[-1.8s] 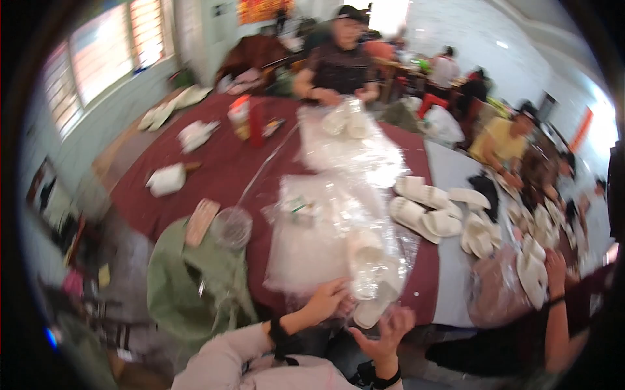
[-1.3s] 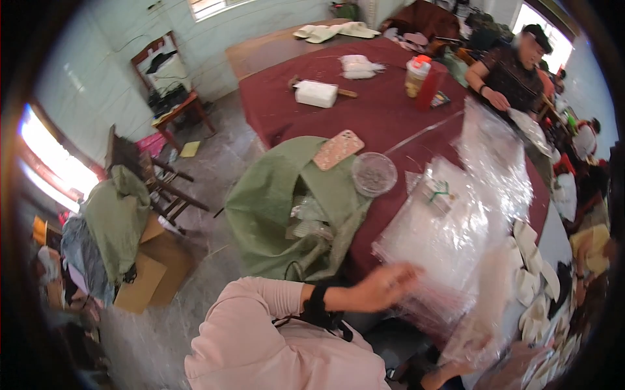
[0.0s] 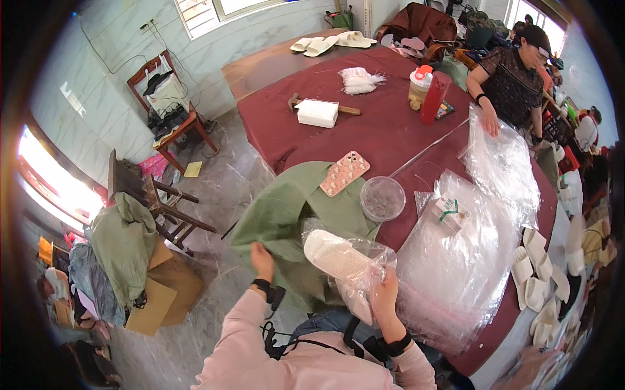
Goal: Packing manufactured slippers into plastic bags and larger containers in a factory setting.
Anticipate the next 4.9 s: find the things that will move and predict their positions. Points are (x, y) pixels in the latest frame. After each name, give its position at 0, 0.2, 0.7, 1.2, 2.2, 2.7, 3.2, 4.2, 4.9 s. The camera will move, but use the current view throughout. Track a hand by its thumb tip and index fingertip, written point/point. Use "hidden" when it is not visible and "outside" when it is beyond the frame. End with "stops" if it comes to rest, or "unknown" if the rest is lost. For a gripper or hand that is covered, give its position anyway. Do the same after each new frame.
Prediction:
bagged pair of white slippers: (347, 268) (338, 263) (299, 244) (308, 256) hidden hidden hidden hidden hidden
green woven sack: (298, 229) (288, 235) (288, 235) (310, 233) stops
pair of white slippers: (527, 281) (527, 281) (527, 281) (527, 281) (527, 281) (527, 281) (527, 281) (527, 281) (516, 272)
left hand: (263, 246)/(263, 247) (244, 266)/(239, 265) (221, 251)/(223, 255) (218, 223)/(212, 221) (524, 213)/(544, 235) (461, 261)/(466, 264) (446, 338)/(455, 341) (422, 306)/(441, 293) (421, 309)/(438, 295)
right hand: (371, 272)/(372, 267) (361, 264)/(362, 258) (327, 278)/(333, 257) (317, 298)/(321, 277) (430, 304)/(433, 283) (482, 278)/(488, 268) (519, 289)/(519, 275) (485, 315)/(493, 310) (522, 284)/(532, 292)

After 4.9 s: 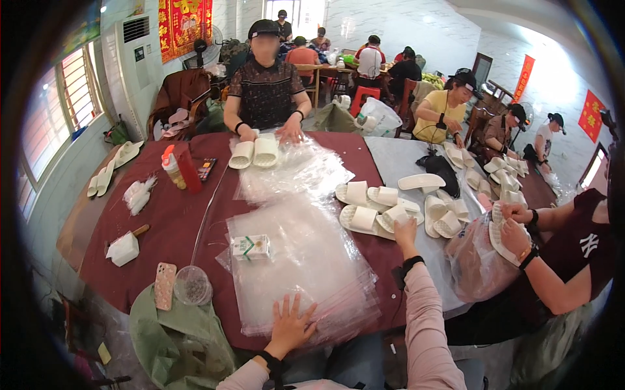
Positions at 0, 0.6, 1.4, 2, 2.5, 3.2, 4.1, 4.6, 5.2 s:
pair of white slippers: (379, 220) (383, 221) (419, 274) (413, 272) (364, 310) (324, 345) (330, 316) (319, 289) (345, 304)
clear plastic bag: hidden hidden hidden hidden (311, 274) (309, 274) (309, 285) stops
small white and green box: (250, 247) (250, 247) (250, 247) (250, 247) (250, 247) (250, 247) (250, 247) (251, 253) (252, 263)
left hand: (316, 324)/(316, 305) (317, 326)/(317, 306) (317, 328)/(317, 309) (314, 318)/(311, 297) (301, 306)/(305, 284) (290, 304)/(292, 291) (308, 307)/(318, 291) (276, 270)/(266, 249) (261, 271)/(241, 252)
right hand: (395, 221)/(412, 216) (390, 224)/(411, 217) (420, 283)/(416, 283) (405, 271)/(409, 263) (377, 326)/(369, 301) (328, 336)/(321, 338) (315, 300)/(309, 295) (313, 288)/(314, 279) (346, 299)/(351, 290)

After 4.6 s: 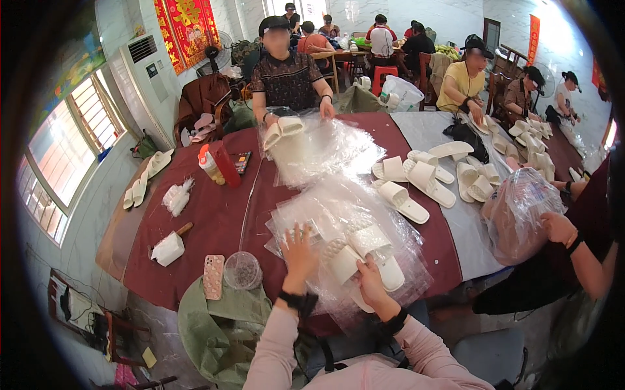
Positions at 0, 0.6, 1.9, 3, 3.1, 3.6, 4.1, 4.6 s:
pair of white slippers: (364, 261) (390, 272) (386, 263) (364, 263) (365, 263) (362, 254) (366, 251) (365, 248)
clear plastic bag: (352, 253) (352, 253) (370, 248) (360, 247) (362, 248) (362, 245) (367, 243) (366, 242)
left hand: (322, 248)/(310, 229) (307, 251)/(286, 236) (344, 292)/(350, 268) (338, 281)/(343, 277) (336, 279)/(344, 273) (337, 284)/(335, 276) (340, 282)/(344, 280) (333, 283)/(336, 284)
right hand: (358, 260)/(359, 252) (391, 267)/(395, 258) (371, 261)/(391, 249) (356, 309)/(360, 279) (358, 308)/(357, 283) (354, 292)/(356, 269) (357, 288)/(362, 274) (365, 294)/(374, 271)

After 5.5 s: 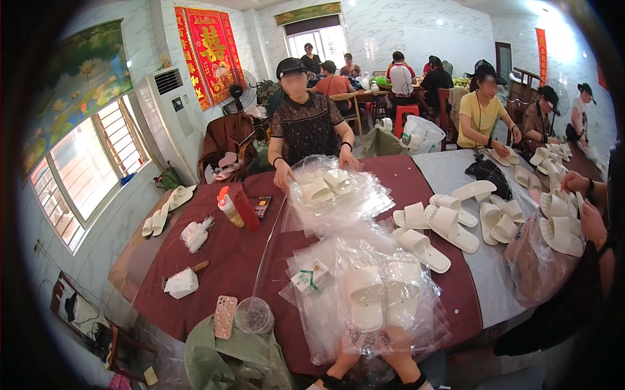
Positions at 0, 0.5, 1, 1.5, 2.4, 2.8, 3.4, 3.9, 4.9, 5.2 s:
pair of white slippers: (384, 294) (383, 285) (385, 282) (379, 298) outside (260, 387) hidden hidden hidden hidden
clear plastic bag: (384, 295) (383, 291) (386, 291) (379, 308) (227, 385) (254, 384) hidden hidden hidden hidden
left hand: (364, 335)/(359, 330) (363, 335)/(358, 331) (363, 333)/(361, 331) (359, 321)/(355, 321) (173, 375)/(168, 374) (217, 375)/(216, 374) (251, 372)/(246, 369) (288, 379)/(281, 375) (371, 343)/(367, 323) (372, 346)/(368, 326)
right hand: (380, 336)/(383, 332) (369, 342)/(373, 331) (369, 358)/(371, 349) (365, 360)/(363, 345) (369, 355)/(366, 341) (369, 355)/(367, 340) (363, 357)/(363, 342) (356, 358)/(355, 343) (424, 270)/(428, 251) (424, 270)/(430, 252)

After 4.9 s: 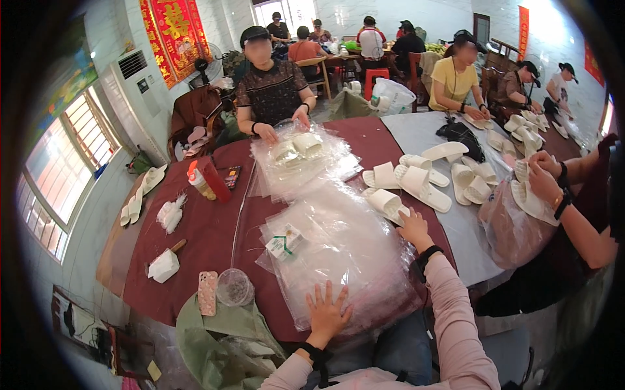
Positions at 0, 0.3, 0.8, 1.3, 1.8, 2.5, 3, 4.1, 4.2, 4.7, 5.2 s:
pair of white slippers: (387, 194) (385, 196) (406, 199) (410, 226) (344, 272) (359, 270) (358, 272) (361, 291) (364, 315) (362, 334) (362, 336)
left hand: (351, 307)/(345, 287) (352, 309)/(346, 290) (353, 308)/(346, 289) (352, 309)/(346, 290) (353, 310)/(344, 287) (354, 310)/(344, 288) (352, 310)/(344, 289) (344, 304)/(341, 286) (342, 303)/(340, 286) (336, 305)/(338, 293) (343, 314)/(342, 294)
right hand: (397, 231)/(400, 212) (397, 231)/(402, 213) (425, 226)/(427, 212) (431, 261)/(433, 236) (376, 282)/(368, 277) (394, 281)/(388, 282) (373, 295)/(362, 297) (374, 308)/(371, 286) (382, 326)/(375, 303) (379, 350)/(365, 332) (378, 352)/(362, 334)

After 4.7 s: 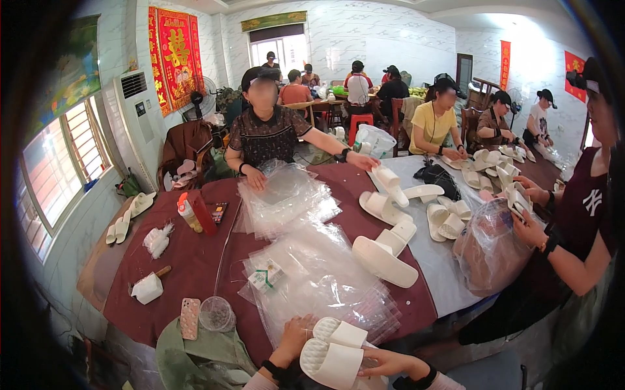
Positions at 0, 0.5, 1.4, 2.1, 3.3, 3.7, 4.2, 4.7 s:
pair of white slippers: (339, 357) (339, 359) (342, 362) (372, 357) (370, 349) (373, 343) (375, 340) (359, 321)
clear plastic bag: hidden hidden (317, 300) (320, 303) (317, 305) (320, 299) (335, 304) (346, 307)
left hand: (316, 335)/(317, 325) (322, 343)/(322, 325) (331, 345)/(330, 328) (306, 305)/(309, 302) (339, 343)/(341, 325) (340, 344)/(346, 329) (352, 351)/(361, 336) (380, 374)/(386, 364)
right hand: (358, 374)/(343, 358) (357, 376)/(340, 360) (361, 378)/(346, 363) (403, 374)/(386, 361) (369, 368)/(360, 356) (371, 361)/(366, 347) (367, 354)/(370, 343) (352, 348)/(354, 335)

